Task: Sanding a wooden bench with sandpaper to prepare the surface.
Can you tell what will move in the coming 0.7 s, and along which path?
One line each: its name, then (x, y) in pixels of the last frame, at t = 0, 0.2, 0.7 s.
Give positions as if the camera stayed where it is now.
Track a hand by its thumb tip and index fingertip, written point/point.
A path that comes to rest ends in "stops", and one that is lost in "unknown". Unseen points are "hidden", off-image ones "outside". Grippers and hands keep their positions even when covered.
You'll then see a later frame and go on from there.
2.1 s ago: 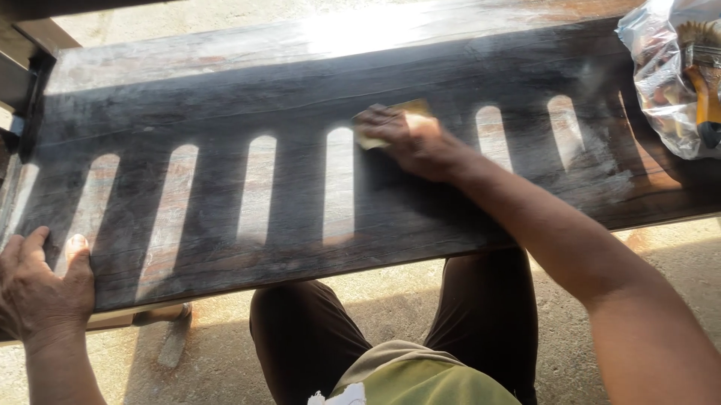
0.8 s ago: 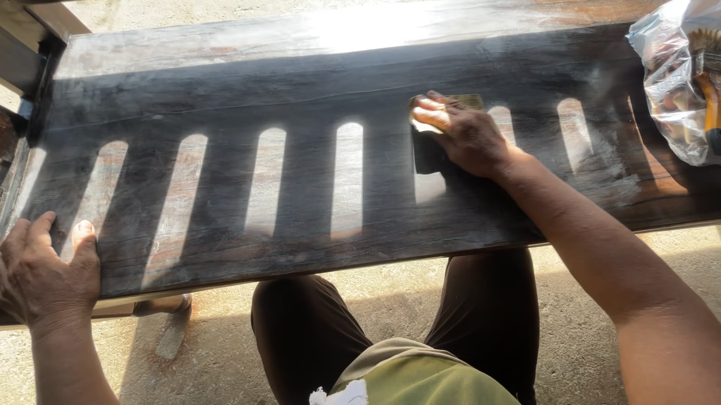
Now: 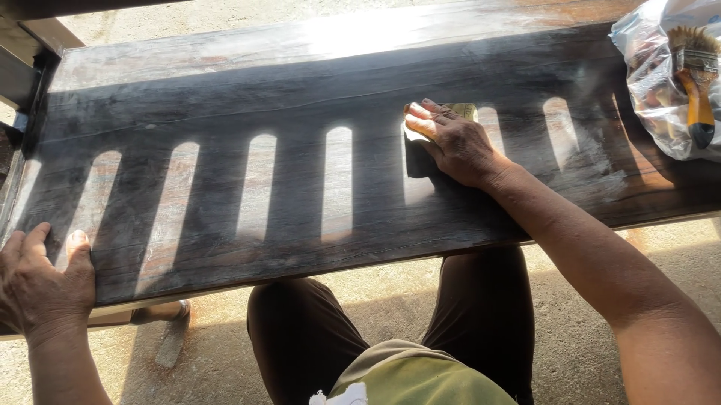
yellow sandpaper: (440, 120) (444, 125) (420, 117)
right hand: (421, 144)/(415, 117) (423, 148)/(414, 126) (400, 136)/(389, 117)

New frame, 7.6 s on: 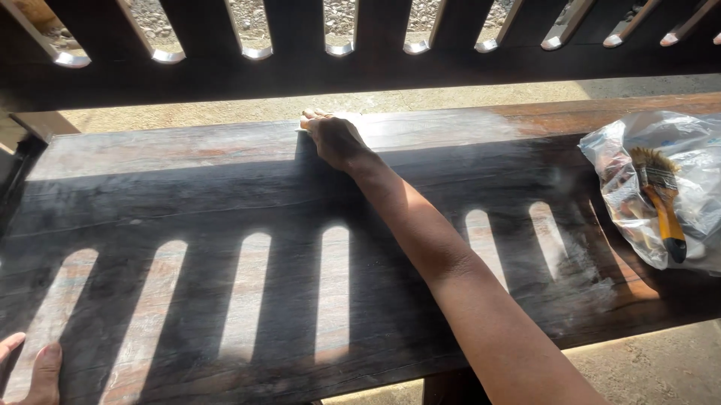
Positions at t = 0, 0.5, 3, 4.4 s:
yellow sandpaper: (320, 124) (445, 119) (582, 262) (625, 234)
clear plastic bag with paintbrush and supplies: (662, 187) (662, 187) (662, 187) (201, 251)
left hand: (56, 344)/(25, 348) (77, 348)/(38, 353) unknown
right hand: (320, 129)/(308, 122) (437, 123)/(431, 114) (551, 270)/(539, 246) (600, 244)/(579, 228)

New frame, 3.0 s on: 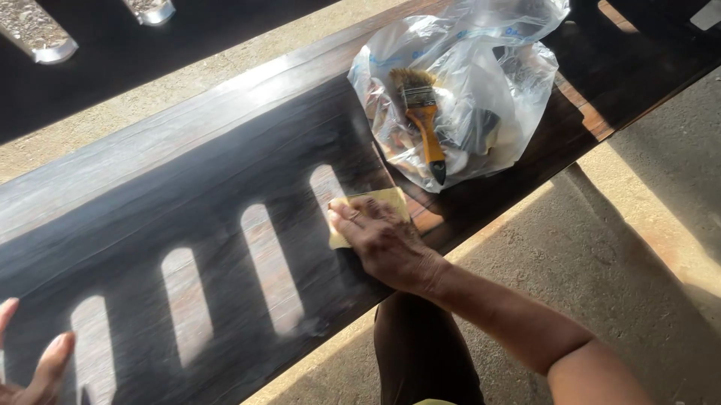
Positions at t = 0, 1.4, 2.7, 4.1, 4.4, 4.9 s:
yellow sandpaper: (367, 217) (400, 172) (192, 265) (154, 277) (135, 305) (192, 271)
clear plastic bag with paintbrush and supplies: (456, 96) outside outside outside outside outside
right hand: (341, 237)/(323, 218) (384, 190)/(361, 181) (195, 284)/(168, 294) (158, 305)/(122, 317) (133, 333)/(100, 345) (193, 294)/(163, 305)

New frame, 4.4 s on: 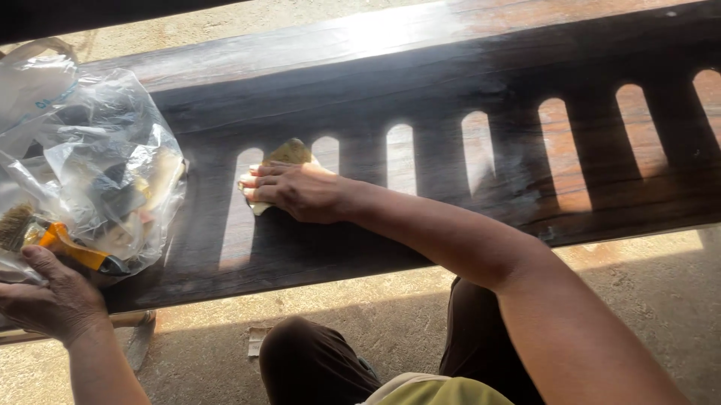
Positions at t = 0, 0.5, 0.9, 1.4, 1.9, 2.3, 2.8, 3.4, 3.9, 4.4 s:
yellow sandpaper: (279, 173) (332, 164) (299, 182) (315, 189) (388, 205) (318, 222) (405, 232) (281, 249) (371, 237) (327, 242)
clear plastic bag with paintbrush and supplies: (88, 171) (97, 171) (81, 170) (88, 167) (92, 166) (90, 170) (105, 165) (86, 175) (109, 192) (87, 165)
left hand: (37, 258)/(9, 272) (46, 260)/(23, 272) (44, 261)/outside (42, 255)/outside (37, 257)/(25, 266) (50, 260)/(21, 268) (59, 252)/(48, 261) (53, 260)/outside (54, 250)/(53, 262) (57, 258)/outside
right hand: (272, 194)/(247, 192) (325, 183)/(300, 182) (288, 206)/(265, 203) (309, 216)/(282, 212) (378, 238)/(349, 227) (321, 261)/(286, 247) (401, 261)/(370, 257) (288, 280)/(253, 282) (371, 267)/(339, 267) (324, 274)/(295, 272)

